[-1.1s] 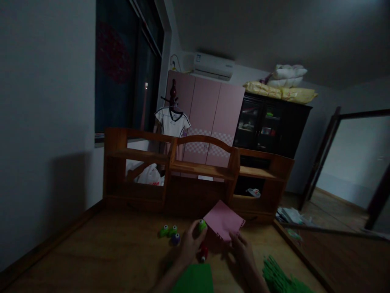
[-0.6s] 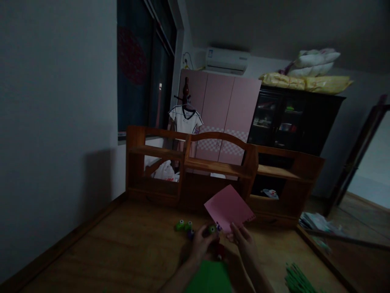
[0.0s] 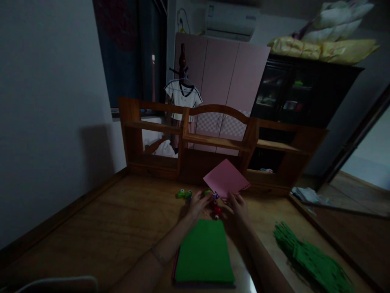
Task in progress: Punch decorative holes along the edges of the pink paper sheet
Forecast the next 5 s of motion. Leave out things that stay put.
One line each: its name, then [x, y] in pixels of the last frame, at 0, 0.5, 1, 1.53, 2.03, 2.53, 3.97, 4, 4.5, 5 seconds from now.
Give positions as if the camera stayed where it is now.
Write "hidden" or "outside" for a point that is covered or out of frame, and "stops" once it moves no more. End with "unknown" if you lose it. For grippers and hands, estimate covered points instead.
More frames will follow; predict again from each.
pink paper sheet: [226, 178] [226, 177] [228, 178] [226, 178] [220, 183] [220, 183] [221, 184] [221, 184] [220, 184] hidden

